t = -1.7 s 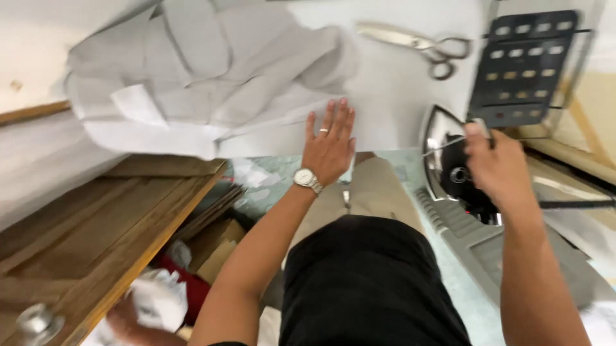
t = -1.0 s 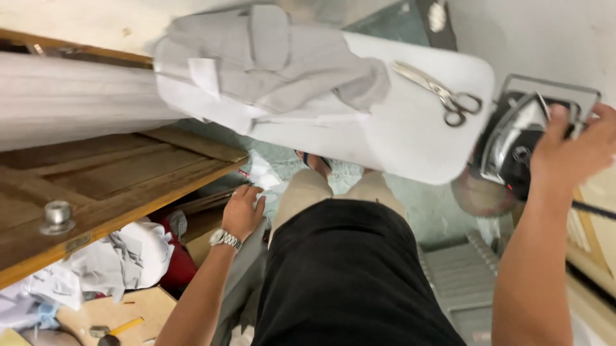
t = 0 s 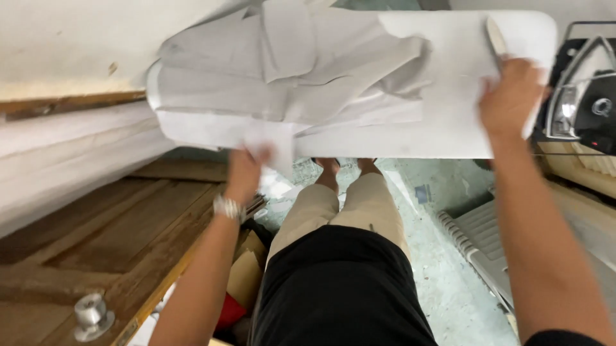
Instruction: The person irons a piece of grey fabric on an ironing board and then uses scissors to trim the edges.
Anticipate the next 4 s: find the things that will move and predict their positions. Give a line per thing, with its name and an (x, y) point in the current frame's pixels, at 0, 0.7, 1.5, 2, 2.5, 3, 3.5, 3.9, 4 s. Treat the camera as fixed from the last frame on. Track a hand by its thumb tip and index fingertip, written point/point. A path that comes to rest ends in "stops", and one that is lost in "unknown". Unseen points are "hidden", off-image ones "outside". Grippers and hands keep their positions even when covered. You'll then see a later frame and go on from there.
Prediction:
large metal tailor scissors: (501, 56) (515, 61) stops
grey fabric panel with pocket flap: (289, 77) (292, 79) (335, 93) (144, 313) outside (207, 76) (254, 17) stops
grey fabric panel with red and black stripe: hidden hidden (213, 172) (213, 172) (272, 106) (358, 128) (369, 119) (324, 83) (314, 85)
small white interfacing piece: (275, 150) (301, 154) (162, 85) outside (17, 272) (130, 108) (304, 144) (241, 164) (250, 166)
left hand: (270, 155)/(267, 143) (284, 156)/(293, 145) (145, 96)/(150, 90) outside/(128, 341) (28, 297)/(22, 284) (115, 112)/(112, 106) (291, 139)/(300, 138) (226, 159)/(229, 148) (232, 167)/(237, 158)
right hand: (486, 77)/(507, 56) (430, 69)/(427, 63) (525, 23)/outside (319, 79)/(326, 77) (378, 104)/(373, 98) (410, 103)/(418, 85) (471, 93)/(463, 80) (400, 152)/(399, 131) (393, 157)/(398, 138)

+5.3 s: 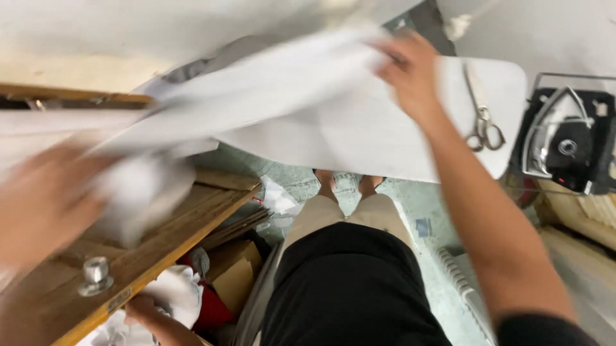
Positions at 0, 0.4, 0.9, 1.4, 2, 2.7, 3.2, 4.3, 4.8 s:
grey fabric panel with red and black stripe: (245, 101) (242, 135) (318, 113) (308, 109) (297, 107) (295, 116) stops
small white interfacing piece: (130, 187) (342, 174) (327, 134) (345, 149) (341, 148) (397, 126) (435, 122) (440, 116) (455, 104)
left hand: (101, 190)/(121, 157) (331, 180)/(336, 162) (319, 133)/(324, 126) (332, 141)/(346, 137) (324, 137)/(336, 132) (377, 124)/(381, 124) (429, 139)/(435, 129) (429, 118)/(440, 104) (449, 102)/(444, 100)
right hand: (374, 63)/(369, 47) (351, 87)/(349, 85) (421, 138)/(431, 118) (395, 158)/(399, 146) (369, 166)/(368, 159) (396, 132)/(398, 132) (435, 133)/(434, 134) (481, 150)/(490, 139) (491, 133)/(501, 126)

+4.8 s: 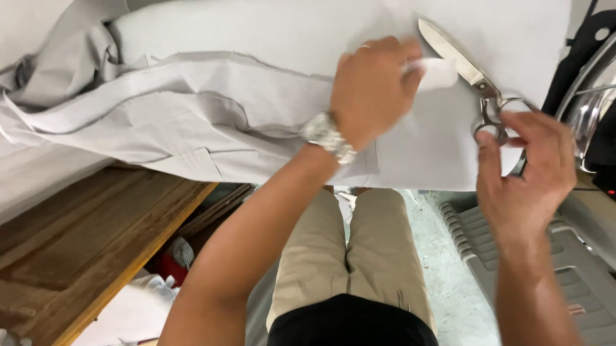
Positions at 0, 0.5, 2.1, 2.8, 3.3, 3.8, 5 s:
large metal tailor scissors: (480, 85) (490, 83) (490, 83) (490, 83) (487, 84) (482, 116) (359, 177)
small white interfacing piece: (431, 73) (353, 65) (347, 73) (350, 72) (363, 69) (353, 72) (355, 73)
left hand: (420, 71)/(413, 67) (310, 93)/(310, 76) (360, 126)/(359, 98) (360, 129)/(358, 96) (362, 133)/(358, 96) (343, 103)/(357, 90) (344, 102)/(360, 92)
right hand: (487, 127)/(505, 116) (368, 70)/(388, 76) unknown

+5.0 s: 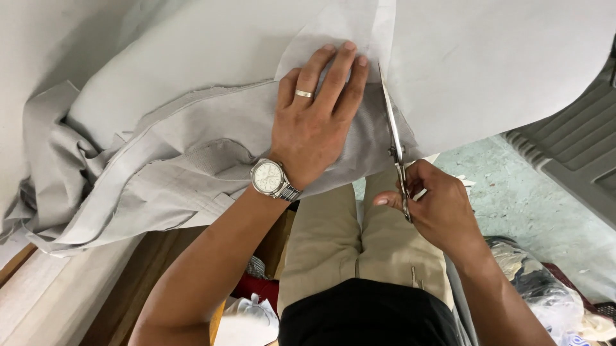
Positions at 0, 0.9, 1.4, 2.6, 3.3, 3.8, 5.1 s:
large metal tailor scissors: (396, 149) (434, 128) outside outside (424, 23) (403, 26) (506, 16)
small white interfacing piece: (346, 40) (338, 35) (338, 36) (325, 51) (333, 57) (327, 62) (346, 59)
left hand: (347, 82)/(363, 62) (358, 90)/(360, 67) (375, 96)/(369, 62) (375, 89)/(368, 57) (378, 92)/(370, 64) (372, 92)/(364, 66) (381, 106)/(347, 65)
right hand: (377, 200)/(408, 192) (448, 185)/(462, 175) (587, 35)/outside (530, 40)/outside (477, 64)/outside (462, 60)/outside (508, 68)/(523, 57)

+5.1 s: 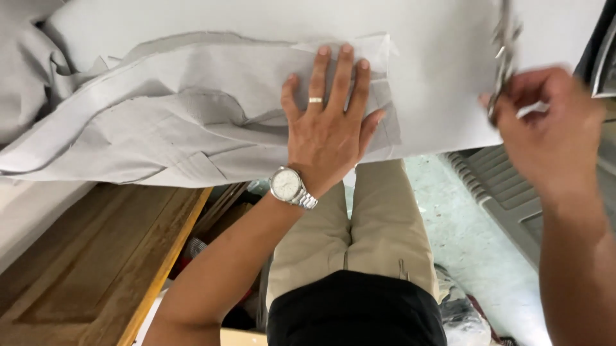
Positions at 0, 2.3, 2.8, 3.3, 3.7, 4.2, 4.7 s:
black and chrome steam iron: (605, 72) (605, 72) (605, 72) (528, 86) (452, 75) (419, 58) (387, 40)
large metal tailor scissors: (503, 53) (266, 119) stops
left hand: (384, 107)/(363, 62) (369, 99)/(367, 58) (377, 97)/(379, 56) (355, 96)/(363, 53) (350, 93)/(359, 51) (321, 98)/(310, 54) (296, 85)/(281, 60)
right hand: (489, 101)/(502, 95) (407, 136)/(419, 100) unknown

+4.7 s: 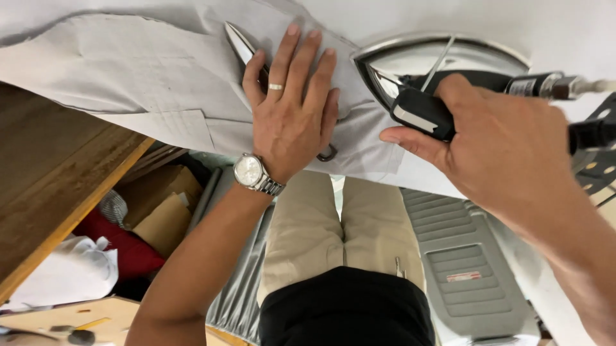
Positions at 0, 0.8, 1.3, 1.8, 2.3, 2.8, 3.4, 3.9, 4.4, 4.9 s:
black and chrome steam iron: (443, 86) (430, 82) (442, 65) (441, 72) (436, 70) (534, 74) (464, 88) (441, 63) (423, 56) (569, 70)
left hand: (334, 84)/(331, 54) (334, 108)/(328, 86) (342, 162)/(348, 141) (373, 151)/(372, 134) (380, 185)/(384, 170) (361, 92)/(360, 82) (353, 101)/(359, 71) (374, 146)/(368, 120) (338, 106)/(326, 82) (354, 106)/(359, 90)
right hand: (391, 137)/(457, 110) (403, 133)/(460, 116) (399, 102)/(461, 61) (393, 100)/(428, 65) (406, 87)/(460, 46) (524, 53)/(562, 62) (425, 122)/(480, 74) (403, 91)/(467, 56) (381, 89)/(441, 35) (591, 60)/outside

